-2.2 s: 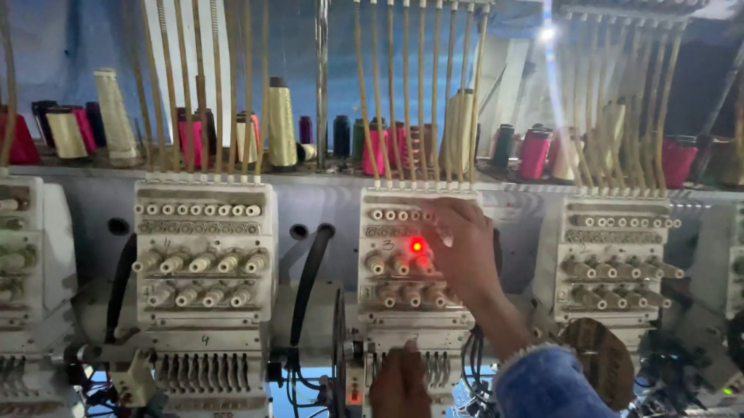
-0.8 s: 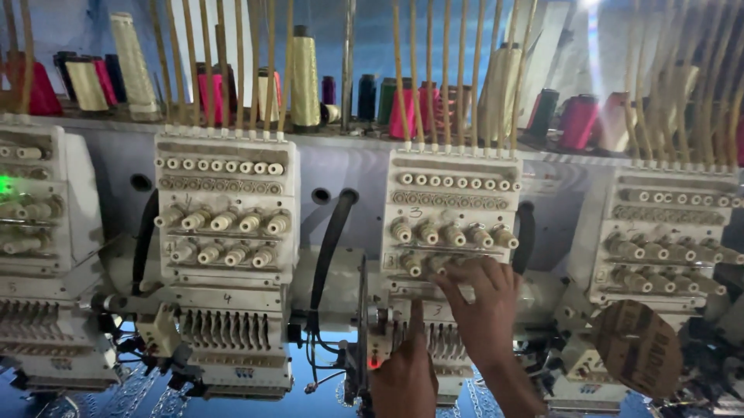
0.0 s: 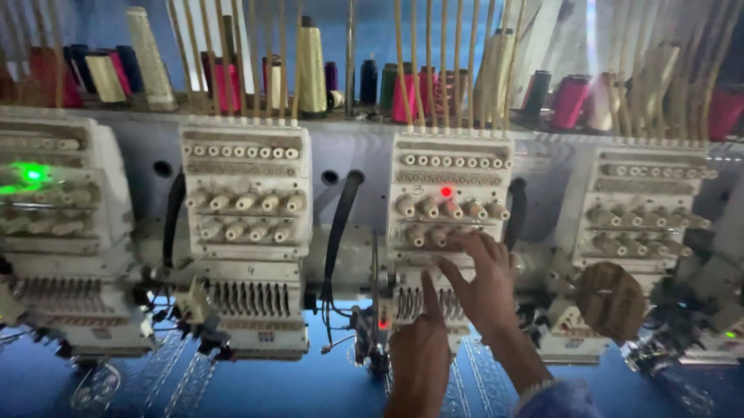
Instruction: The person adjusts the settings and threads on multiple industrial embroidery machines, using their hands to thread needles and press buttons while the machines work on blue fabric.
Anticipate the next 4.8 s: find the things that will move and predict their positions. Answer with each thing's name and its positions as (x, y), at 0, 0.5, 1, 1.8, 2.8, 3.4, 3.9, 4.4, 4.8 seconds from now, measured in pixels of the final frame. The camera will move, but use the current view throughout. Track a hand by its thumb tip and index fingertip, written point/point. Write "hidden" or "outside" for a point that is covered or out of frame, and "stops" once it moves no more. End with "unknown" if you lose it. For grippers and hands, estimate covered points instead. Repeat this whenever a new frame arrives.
left hand: (435, 339)/(425, 275) outside unknown
right hand: (444, 261)/(448, 244) outside unknown

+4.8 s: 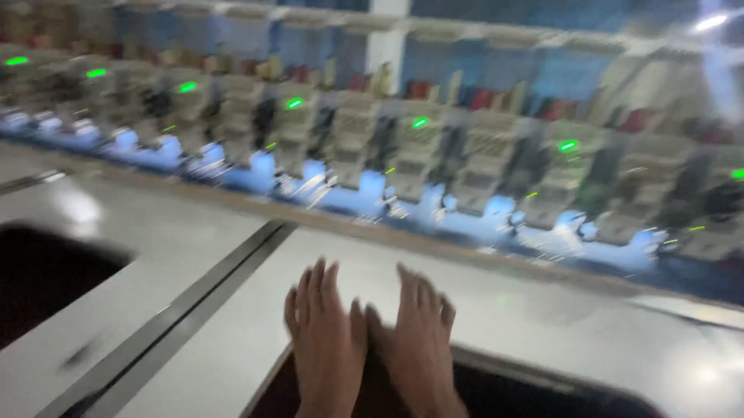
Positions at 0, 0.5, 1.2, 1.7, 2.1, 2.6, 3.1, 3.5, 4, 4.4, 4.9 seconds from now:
left hand: (353, 309)/(333, 272) (450, 283)/(446, 260) (513, 268)/(514, 255) unknown
right hand: (368, 317)/(397, 273) (464, 289)/(484, 268) (522, 268)/(531, 255) (589, 307)/(594, 305) (580, 329)/(582, 323) (558, 375)/(555, 374) (585, 292)/(590, 281) (589, 254)/(597, 244) (598, 245)/(605, 239) (600, 263)/(608, 260) (630, 273)/(631, 275)

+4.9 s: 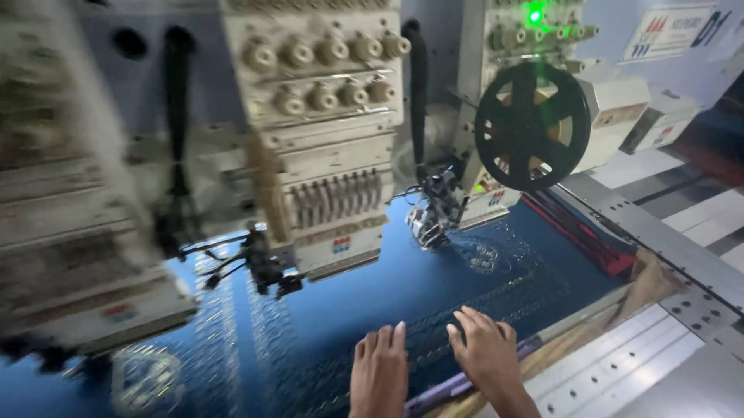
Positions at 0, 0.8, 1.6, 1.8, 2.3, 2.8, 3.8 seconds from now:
left hand: (400, 354)/(401, 326) (462, 293)/(452, 298) (368, 364)/(373, 377) outside outside outside outside
right hand: (449, 328)/(453, 314) (484, 319)/(483, 283) (437, 345)/(439, 310) (402, 355)/(411, 328) outside/(270, 376) (229, 400)/(240, 361) (227, 411)/(241, 369)

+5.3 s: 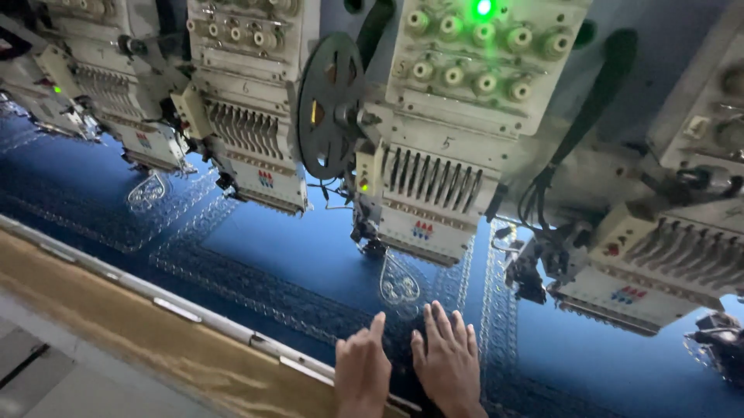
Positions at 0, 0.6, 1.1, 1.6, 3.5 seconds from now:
left hand: (370, 346)/(381, 314) (372, 351)/(378, 316) (390, 349)/(379, 321) (382, 367)/(378, 323) (380, 281)/(383, 269)
right hand: (413, 333)/(426, 304) (407, 330)/(417, 300) (401, 336)/(410, 308) (434, 287)/(462, 257) (423, 145)/(425, 141)

